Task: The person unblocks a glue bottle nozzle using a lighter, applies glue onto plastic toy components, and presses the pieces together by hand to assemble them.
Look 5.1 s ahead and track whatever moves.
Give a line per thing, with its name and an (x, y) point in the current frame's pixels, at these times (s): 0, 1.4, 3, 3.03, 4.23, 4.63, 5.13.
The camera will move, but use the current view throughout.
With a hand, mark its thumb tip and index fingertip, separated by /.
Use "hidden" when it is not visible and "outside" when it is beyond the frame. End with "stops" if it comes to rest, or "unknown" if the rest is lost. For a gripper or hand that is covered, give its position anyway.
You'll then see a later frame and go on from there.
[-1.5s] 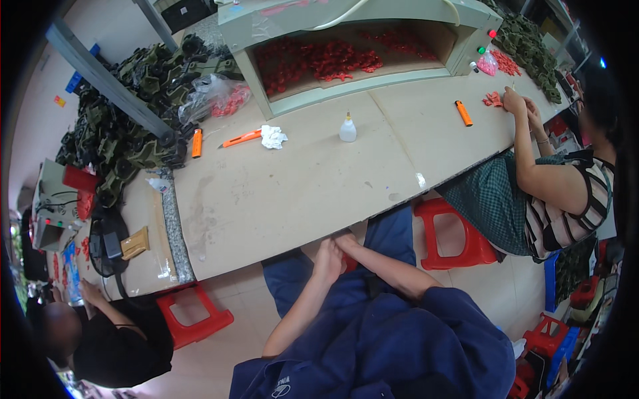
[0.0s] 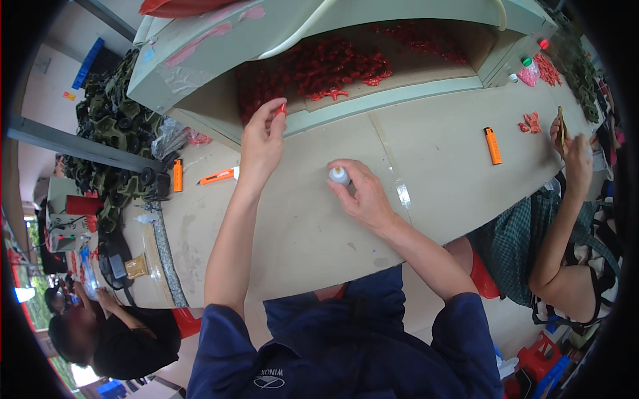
small glue bottle with yellow nozzle: (339, 176) (343, 156) (328, 186) stops
small red plastic toy part: (283, 109) hidden (262, 181) (261, 181) (263, 179) stops
left hand: (281, 118)/(280, 109) (282, 220)/(282, 212) (258, 185)/(266, 171) (257, 185)/(265, 172) (259, 183)/(267, 171) stops
right hand: (334, 183)/(334, 167) (313, 164)/(312, 148) (302, 194)/(303, 172) (301, 194)/(302, 172) (300, 195)/(302, 174) (299, 193)/(303, 172) (301, 198)/(302, 177)

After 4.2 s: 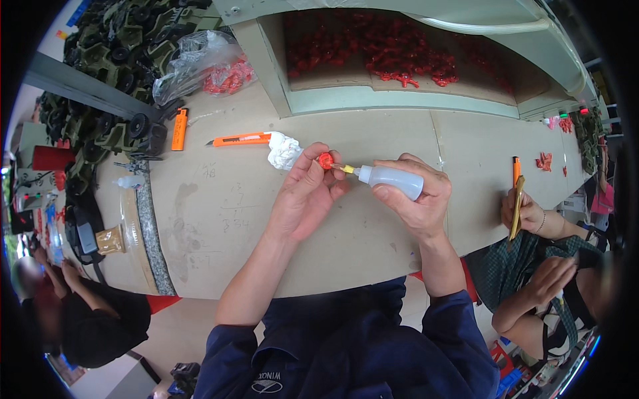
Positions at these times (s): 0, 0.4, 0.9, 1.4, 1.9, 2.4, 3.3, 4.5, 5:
small glue bottle with yellow nozzle: (390, 181) (389, 178) (388, 183) (439, 170) (416, 198) (382, 246) (267, 312) (257, 310) (256, 310)
orange lighter: (180, 130) (180, 130) (180, 130) (180, 130) (178, 121) (210, 209) (227, 320) (231, 316) (226, 319)
small red plastic toy part: (326, 161) (328, 161) (327, 162) (351, 182) (340, 184) stops
left hand: (314, 163)/(325, 149) (317, 164)/(328, 148) (317, 164)/(328, 149) (354, 188)/(354, 180) (187, 125)/(183, 123) (209, 195)/(206, 173) (208, 309)/(237, 315) (215, 308)/(238, 317) unknown
right hand: (372, 190)/(379, 166) (372, 187)/(379, 164) (371, 193)/(378, 170) (422, 179)/(427, 149) (409, 205)/(410, 184) (373, 259)/(372, 226) (267, 320)/(261, 306) (255, 318)/(250, 302) (256, 319)/(250, 302)

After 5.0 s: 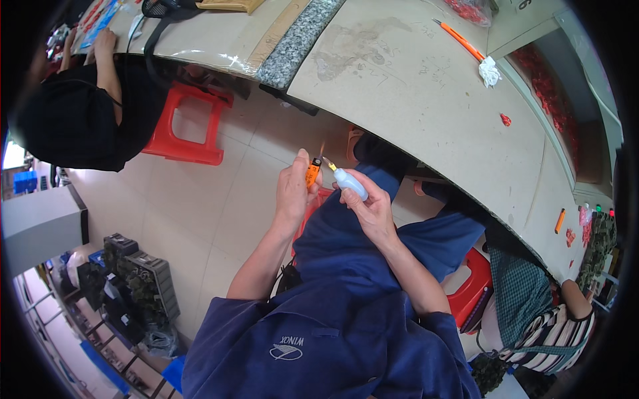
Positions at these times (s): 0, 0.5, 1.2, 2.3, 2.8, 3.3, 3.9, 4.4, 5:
small glue bottle with yellow nozzle: (348, 183) (373, 187) (546, 206) (535, 196) (537, 194) (533, 161) (543, 170) (542, 153) (537, 144)
orange lighter: (303, 171) (294, 169) (373, 51) stops
small red plastic toy part: (505, 120) (505, 120) (505, 120) (505, 120) (500, 119) (505, 174) (507, 168) (519, 175) (512, 165)
right hand: (345, 190)/(342, 170) (369, 197)/(366, 172) (542, 208)/(547, 192) (534, 198)/(535, 185) (539, 195)/(537, 184) (537, 166)/(534, 153) (547, 174)/(543, 161) (544, 155)/(541, 143) (540, 146)/(535, 134)

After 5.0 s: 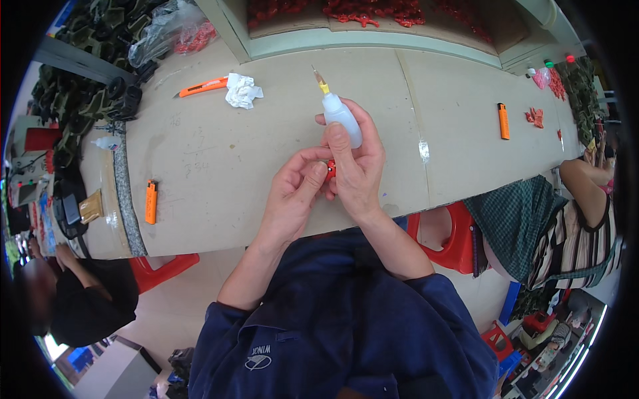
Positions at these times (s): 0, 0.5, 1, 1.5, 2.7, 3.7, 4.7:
small glue bottle with yellow nozzle: (340, 119) (342, 119) (373, 163) (359, 171) (357, 169) (356, 161) (329, 111)
small red plastic toy part: (330, 170) (337, 178) (304, 157) (301, 157) (295, 151) (300, 153) (308, 161)
left hand: (325, 168)/(337, 159) (334, 184)/(339, 167) (306, 164)/(305, 147) (304, 165)/(301, 147) (297, 159)/(293, 145) (300, 161)/(298, 146) (311, 170)/(306, 155)
right hand: (338, 124)/(337, 101) (340, 125)/(335, 104) (360, 168)/(366, 144) (347, 181)/(354, 158) (346, 179)/(354, 156) (344, 172)/(352, 151) (348, 113)/(352, 84)

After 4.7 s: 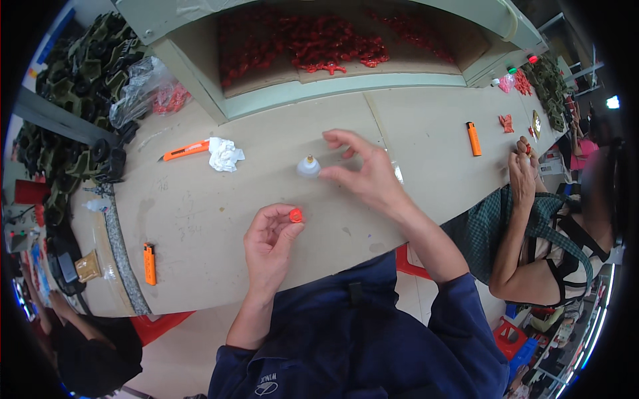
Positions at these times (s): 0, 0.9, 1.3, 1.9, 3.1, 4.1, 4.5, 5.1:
small red plastic toy part: (296, 215) (299, 216) (298, 216) (318, 219) (324, 227) stops
small red plastic toy part: hidden hidden hidden (346, 212) (330, 221) stops
left hand: (299, 223)/(292, 209) (301, 224)/(294, 211) (302, 226)/(296, 211) (316, 227)/(314, 211) (319, 230)/(318, 225) stops
right hand: (327, 163)/(327, 135) (279, 28)/(274, 25) (262, 11)/(259, 4) (352, 213)/(345, 201) (334, 223)/(329, 215) (330, 220)/(324, 215) unknown

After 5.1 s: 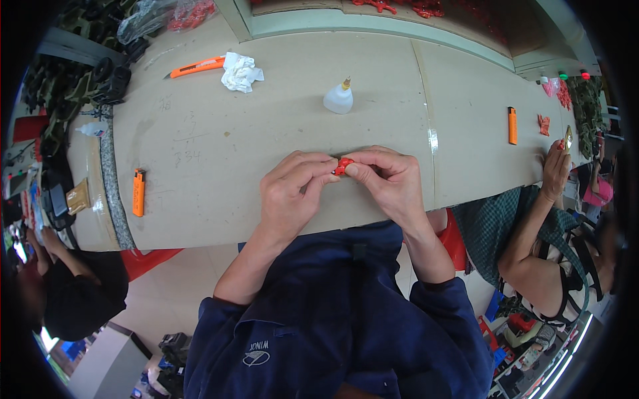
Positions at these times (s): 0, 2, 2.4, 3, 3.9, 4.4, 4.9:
small red plastic toy part: (339, 170) (337, 168) (339, 169) (341, 167) (332, 167) (429, 48) hidden
small red plastic toy part: (346, 163) (345, 160) (346, 161) (348, 159) (350, 168) (439, 52) hidden
left hand: (331, 172)/(333, 163) (330, 172)/(332, 162) (330, 171)/(333, 163) (332, 170)/(334, 160) (336, 173)/(340, 156) (299, 178)/(302, 157) (309, 26)/(308, 14)

